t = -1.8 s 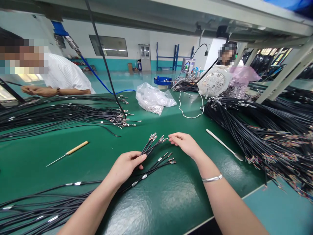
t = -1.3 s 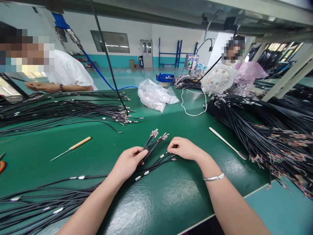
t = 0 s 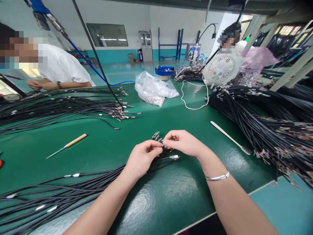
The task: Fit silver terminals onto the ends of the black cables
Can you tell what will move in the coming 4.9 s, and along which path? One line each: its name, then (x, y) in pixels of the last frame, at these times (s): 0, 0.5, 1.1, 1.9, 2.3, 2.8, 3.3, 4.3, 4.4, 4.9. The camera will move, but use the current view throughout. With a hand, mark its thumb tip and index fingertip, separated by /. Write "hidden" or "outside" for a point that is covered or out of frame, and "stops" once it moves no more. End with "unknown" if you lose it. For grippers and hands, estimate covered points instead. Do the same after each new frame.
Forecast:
bundle of black cables: (83, 191) (84, 190) (84, 190) (83, 190) (87, 189) (87, 189) (77, 191) stops
left hand: (164, 149)/(163, 147) (162, 148)/(162, 145) (162, 146)/(161, 144) (160, 146)/(160, 143) (161, 150)/(168, 148) (164, 155)/(166, 153) (160, 146)/(160, 150) stops
right hand: (165, 144)/(165, 145) (164, 141)/(164, 143) (164, 138)/(167, 142) (164, 139)/(167, 142) (171, 129)/(171, 133) (170, 131)/(171, 135) (167, 137)/(165, 138) (165, 139)/(164, 140) stops

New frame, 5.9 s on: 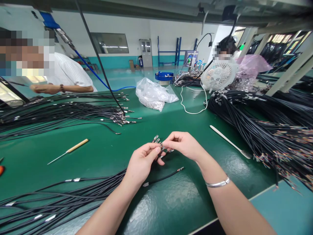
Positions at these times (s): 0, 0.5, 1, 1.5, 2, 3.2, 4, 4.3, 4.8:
bundle of black cables: (82, 196) (82, 197) (82, 197) (84, 197) (85, 197) (79, 202) stops
left hand: (162, 147)/(163, 149) (163, 150)/(163, 150) (163, 151)/(163, 152) (165, 152)/(164, 150) (167, 159)/(170, 160) (179, 175)/(180, 177) (167, 157)/(168, 153) (171, 163)/(172, 159) (173, 163)/(175, 162)
right hand: (164, 144)/(166, 146) (162, 144)/(164, 145) (163, 144)/(162, 144) (164, 144)/(164, 145) (171, 133)/(169, 136) (175, 131)/(173, 135) (172, 137)/(170, 141) (174, 153)/(175, 156) (176, 153)/(177, 158)

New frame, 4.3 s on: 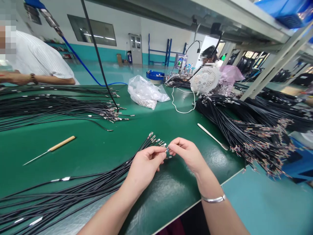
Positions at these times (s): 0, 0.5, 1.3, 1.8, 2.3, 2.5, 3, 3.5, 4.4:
bundle of black cables: (78, 196) (78, 196) (78, 196) (78, 196) (63, 203) (63, 201) (70, 193) (73, 192) (74, 190)
black cable with white label: hidden hidden hidden (73, 215) (120, 191) stops
left hand: (168, 154)/(168, 151) (169, 155)/(170, 154) (167, 154)/(171, 153) (146, 142)/(142, 138) (147, 146)/(145, 147) (146, 144)/(145, 147) (145, 143)/(145, 147) (146, 143)/(145, 143) (141, 138)/(136, 130)
right hand: (170, 146)/(170, 149) (172, 146)/(172, 151) (173, 147)/(174, 152) (173, 152)/(174, 156) (172, 146)/(170, 147) (165, 136)/(162, 135) (153, 133)/(153, 133) (156, 134)/(154, 130) (154, 132)/(153, 127)

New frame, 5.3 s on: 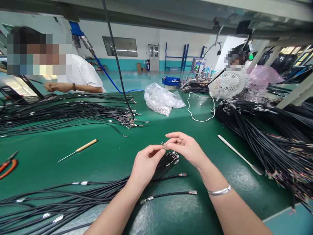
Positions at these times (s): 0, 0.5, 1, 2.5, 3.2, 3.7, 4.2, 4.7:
bundle of black cables: (89, 200) (87, 203) (84, 204) (85, 203) (81, 206) (86, 209) (78, 209) (90, 199)
left hand: (165, 149)/(166, 149) (161, 153)/(160, 151) (160, 150)/(161, 153) (162, 152)/(165, 151) (160, 154)/(164, 151) unknown
right hand: (169, 146)/(167, 138) (170, 146)/(167, 141) (166, 146)/(164, 143) (166, 144)/(162, 145) (166, 146)/(162, 148) (165, 147)/(162, 149) (166, 149)/(162, 150) (166, 146)/(164, 147)

